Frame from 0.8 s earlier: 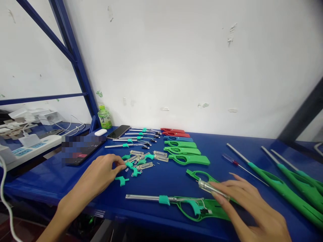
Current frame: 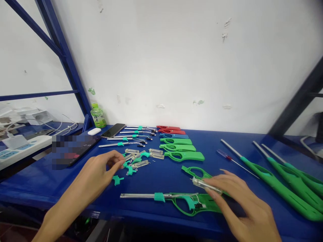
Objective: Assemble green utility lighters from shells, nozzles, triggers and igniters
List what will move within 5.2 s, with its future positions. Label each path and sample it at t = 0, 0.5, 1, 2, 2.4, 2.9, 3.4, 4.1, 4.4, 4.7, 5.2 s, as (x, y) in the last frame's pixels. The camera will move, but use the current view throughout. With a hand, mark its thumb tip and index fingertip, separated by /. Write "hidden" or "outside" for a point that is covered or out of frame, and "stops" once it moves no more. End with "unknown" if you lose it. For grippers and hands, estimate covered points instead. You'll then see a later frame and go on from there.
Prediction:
clear lighter fuel tank: (207, 186) (190, 203) (187, 204) (190, 210) (221, 181) (213, 187) (212, 189) stops
green lighter body with metal nozzle: (187, 202) (187, 202) (187, 202) (187, 202) (190, 200) (197, 202) stops
left hand: (124, 160)/(121, 165) (170, 185)/(166, 192) (179, 194)/(173, 197) (181, 198)/(161, 211) (180, 189)/(186, 190) (193, 190)/(195, 199) (193, 186)/(196, 195) (193, 186)/(196, 196) (195, 186)/(198, 197) (195, 186)/(199, 193) (194, 185)/(200, 193)
right hand: (211, 191)/(206, 184) (202, 203)/(191, 200) (198, 205)/(187, 201) (207, 209)/(183, 208) (223, 184)/(213, 178) (218, 187)/(209, 187) (217, 188)/(207, 188) (218, 190)/(206, 187) (218, 191)/(205, 188) (219, 190)/(207, 187) (219, 192)/(207, 186)

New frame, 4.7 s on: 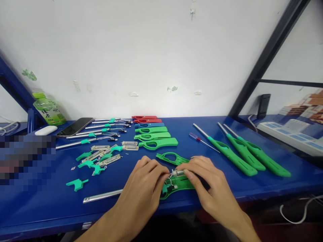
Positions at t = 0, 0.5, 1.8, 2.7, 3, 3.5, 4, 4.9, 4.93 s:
clear lighter fuel tank: (180, 173) (180, 174) (182, 179) stops
left hand: (166, 173)/(170, 178) (165, 172)/(171, 178) (167, 191)/(176, 183) (166, 192)/(177, 186) (166, 191)/(176, 186) (167, 191)/(176, 186) (169, 191)/(174, 185) stops
right hand: (187, 172)/(177, 171) (186, 173)/(176, 170) (187, 176)/(180, 176) (188, 177)/(178, 174) (187, 176)/(180, 174) (187, 175)/(185, 179) (198, 172)/(192, 177) (197, 165)/(188, 162) (197, 164)/(187, 159)

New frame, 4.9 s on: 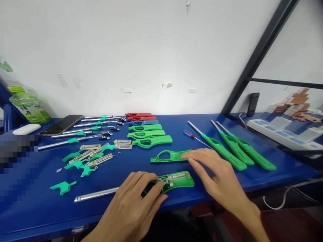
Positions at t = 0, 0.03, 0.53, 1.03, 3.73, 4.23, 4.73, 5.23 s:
green lighter cover shell: (174, 157) (173, 157) (174, 155) (166, 173) (167, 181) stops
green lighter body with metal nozzle: (163, 185) (163, 185) (161, 184) (155, 186) (154, 190) stops
left hand: (163, 190)/(167, 185) (162, 191)/(167, 185) (154, 189)/(164, 179) (133, 182)/(151, 164) unknown
right hand: (191, 162)/(182, 160) (190, 161)/(181, 157) (187, 157)/(179, 154) (189, 167)/(177, 168) (174, 187)/(169, 173) (173, 185)/(169, 173) (172, 188)/(168, 172) (173, 185)/(168, 171)

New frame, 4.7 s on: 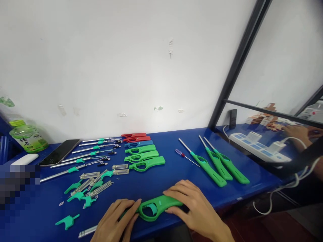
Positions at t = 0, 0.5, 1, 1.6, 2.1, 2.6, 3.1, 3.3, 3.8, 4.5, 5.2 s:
green lighter body with metal nozzle: (150, 214) (151, 211) (151, 209) (151, 210) (150, 209) (150, 211) (150, 210) (150, 208) (148, 207) (150, 206) (154, 204)
left hand: (132, 213)/(143, 198) (134, 213)/(143, 198) (135, 212)/(143, 199) (136, 212)/(144, 200) (135, 210)/(141, 200) (136, 209)/(143, 203) (136, 210)/(142, 202) (133, 212)/(141, 201) (128, 210)/(133, 203) (134, 205)/(138, 197) (139, 201)/(144, 194)
right hand: (166, 209)/(162, 194) (167, 206)/(163, 193) (169, 203)/(164, 192) (169, 204)/(164, 193) (168, 204)/(163, 193) (170, 201)/(162, 192) (168, 201)/(162, 190) (168, 201)/(162, 190) (168, 201)/(162, 190) (168, 206)/(163, 193) (170, 204)/(164, 195)

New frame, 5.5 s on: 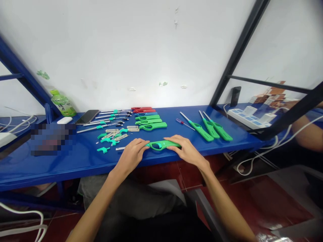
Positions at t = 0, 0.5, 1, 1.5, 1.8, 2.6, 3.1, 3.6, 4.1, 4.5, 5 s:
left hand: (148, 145)/(151, 143) (148, 144)/(153, 142) (148, 146)/(153, 140) (147, 146)/(156, 140) (149, 146)/(155, 138) (146, 143)/(153, 142) (146, 144)/(152, 141) (147, 144)/(153, 142) (146, 142)/(150, 145) (147, 142)/(152, 145) (152, 139)/(155, 138)

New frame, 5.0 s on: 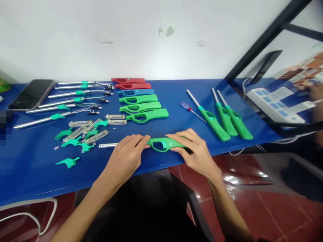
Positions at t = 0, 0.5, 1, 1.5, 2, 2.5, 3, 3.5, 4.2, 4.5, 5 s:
green lighter cover shell: (169, 143) (168, 144) (165, 141) (166, 140) (166, 140) (166, 140) (166, 140) (166, 140) (166, 140) (165, 141) (155, 140)
green lighter body with metal nozzle: (160, 146) (159, 147) (155, 146) (154, 143) (154, 143) (154, 143) (154, 143) (154, 143) (154, 143) (153, 143) (142, 141)
small purple and red screwdriver: (192, 111) (192, 111) (192, 111) (192, 111) (192, 111) (192, 111) (192, 111) (200, 110) (222, 108) (217, 112) (210, 121)
left hand: (146, 143)/(151, 138) (143, 144)/(149, 139) (138, 147)/(146, 138) (37, 149)/(42, 138) (45, 151)/(49, 138) (36, 155)/(48, 146) (95, 135)/(104, 134) (108, 124)/(113, 129) (111, 118)/(117, 122) (95, 131)/(105, 129) (127, 148)/(134, 147)
right hand: (172, 147)/(165, 135) (169, 148)/(163, 138) (174, 147)/(167, 137) (203, 142)/(194, 133) (183, 139)/(181, 125) (158, 149)/(153, 137) (194, 121)/(193, 118) (181, 104)/(184, 101) (230, 104)/(217, 101) (172, 144)/(170, 135) (174, 120)/(173, 125)

